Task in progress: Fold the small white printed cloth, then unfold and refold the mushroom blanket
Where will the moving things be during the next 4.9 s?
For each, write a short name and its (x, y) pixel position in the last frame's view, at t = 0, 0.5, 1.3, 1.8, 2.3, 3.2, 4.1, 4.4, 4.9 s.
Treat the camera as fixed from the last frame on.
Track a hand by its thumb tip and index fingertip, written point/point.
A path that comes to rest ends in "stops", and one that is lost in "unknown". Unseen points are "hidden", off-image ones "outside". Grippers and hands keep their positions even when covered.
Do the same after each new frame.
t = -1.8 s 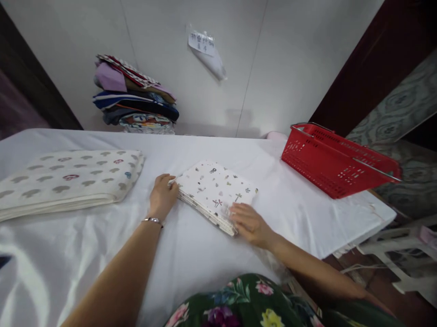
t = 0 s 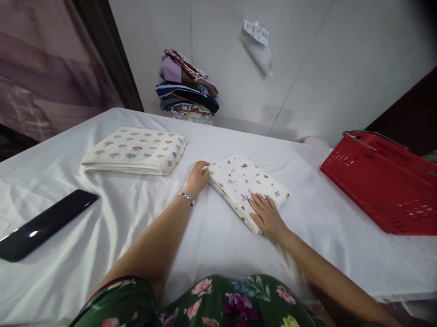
small white printed cloth: (246, 187) (247, 188) (249, 189) (244, 193) (246, 191) (249, 185) (250, 183) (244, 178) (275, 200)
left hand: (207, 171)/(211, 166) (207, 171)/(210, 165) (216, 176)/(221, 169) (214, 178)/(219, 169) (214, 177)/(219, 168) (215, 171)/(215, 168) (203, 188)/(217, 176) (214, 185)/(219, 174) (217, 170)/(221, 148)
right hand: (253, 214)/(248, 199) (243, 229)/(239, 209) (234, 198)/(232, 185) (229, 161)/(232, 153) (260, 184)/(260, 174) (261, 232)/(246, 219) (268, 219)/(261, 206) (273, 205)/(268, 190) (347, 190)/(362, 163)

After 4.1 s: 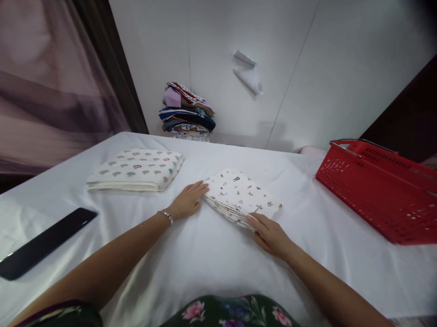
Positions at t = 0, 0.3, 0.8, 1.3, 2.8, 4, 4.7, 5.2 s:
small white printed cloth: (240, 195) (234, 191) (255, 210) (236, 224) stops
left hand: (197, 202)/(210, 190) (207, 198)/(212, 188) (200, 184)/(205, 164) (213, 191)/(212, 189) (232, 208)/(229, 193) (201, 214)/(197, 203) (208, 209)/(200, 218) (211, 208)/(200, 215)
right hand: (258, 231)/(249, 217) (261, 216)/(254, 200) (322, 196)/(334, 171) (264, 192)/(264, 187) (235, 214)/(233, 197) (276, 217)/(277, 205) (271, 205)/(271, 202) (270, 201)/(272, 196)

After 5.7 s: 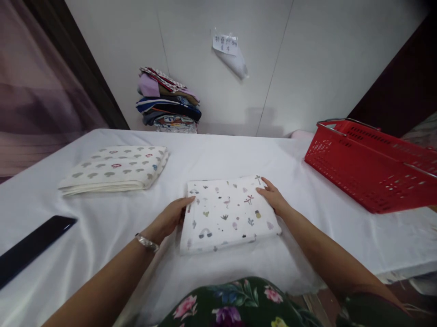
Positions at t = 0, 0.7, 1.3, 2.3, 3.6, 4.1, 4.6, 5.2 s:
small white printed cloth: (229, 212) (229, 200) (230, 202) (227, 202) (225, 200) (229, 200) (231, 202) (237, 203)
right hand: (258, 188)/(262, 178) (266, 196)/(271, 188) (265, 206)/(269, 190) (214, 188)/(216, 175) (235, 180)/(239, 171) (247, 188)/(252, 177) (263, 198)/(272, 188) (267, 197)/(274, 189)

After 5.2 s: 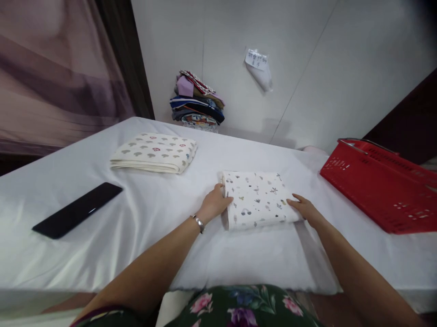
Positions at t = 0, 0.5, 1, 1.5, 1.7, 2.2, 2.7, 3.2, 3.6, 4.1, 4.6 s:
left hand: (231, 198)/(222, 186) (232, 196)/(223, 186) (228, 195)/(224, 188) (227, 193)/(224, 188) (226, 193)/(224, 189) (227, 194)/(225, 192) (225, 193)/(225, 189) (227, 193)/(225, 189) (228, 192)/(225, 190) (223, 192)/(224, 196) (230, 191)/(225, 197)
right hand: (288, 198)/(293, 193) (253, 212)/(251, 194) (227, 227)/(226, 201) (227, 192)/(228, 178) (225, 189)/(226, 180) (219, 180)/(221, 171) (223, 203)/(223, 187) (222, 232)/(224, 205) (257, 210)/(257, 192) (283, 199)/(287, 192) (283, 199)/(287, 192)

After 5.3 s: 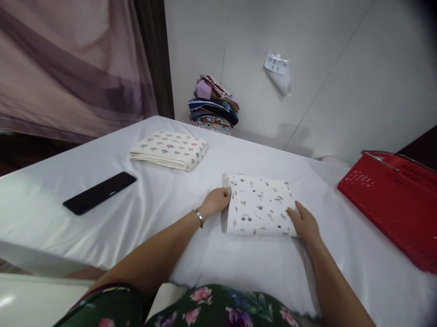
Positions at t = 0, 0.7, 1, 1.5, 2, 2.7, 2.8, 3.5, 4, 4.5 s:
small white printed cloth: (262, 204) (261, 205) (261, 205) (257, 205) (254, 204) (257, 205) (257, 205) (257, 208) (258, 207) (254, 195)
left hand: (229, 197)/(226, 201) (230, 210)/(222, 214) (230, 191)/(230, 188) (237, 199)/(235, 197) (243, 193)/(238, 181) (242, 181)/(235, 173) (240, 177)/(233, 171) (240, 178)/(236, 176) (247, 174)/(239, 177) (243, 170)/(236, 173)
right hand: (290, 209)/(296, 202) (290, 209)/(295, 202) (290, 209)/(295, 202) (288, 205)/(292, 194) (269, 189)/(273, 180) (278, 182)/(280, 176) (281, 181)/(282, 176) (279, 185)/(277, 181) (280, 179)/(275, 173) (275, 171)/(275, 166)

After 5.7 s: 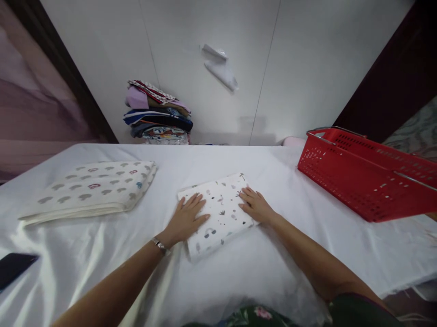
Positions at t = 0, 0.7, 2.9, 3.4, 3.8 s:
left hand: (206, 217)/(206, 202) (193, 256)/(207, 239) (190, 189)/(189, 195) (193, 192)/(181, 183) (202, 214)/(198, 200)
right hand: (243, 205)/(239, 195) (261, 208)/(260, 200) (249, 183)/(253, 175) (246, 187)/(250, 177) (244, 209)/(242, 197)

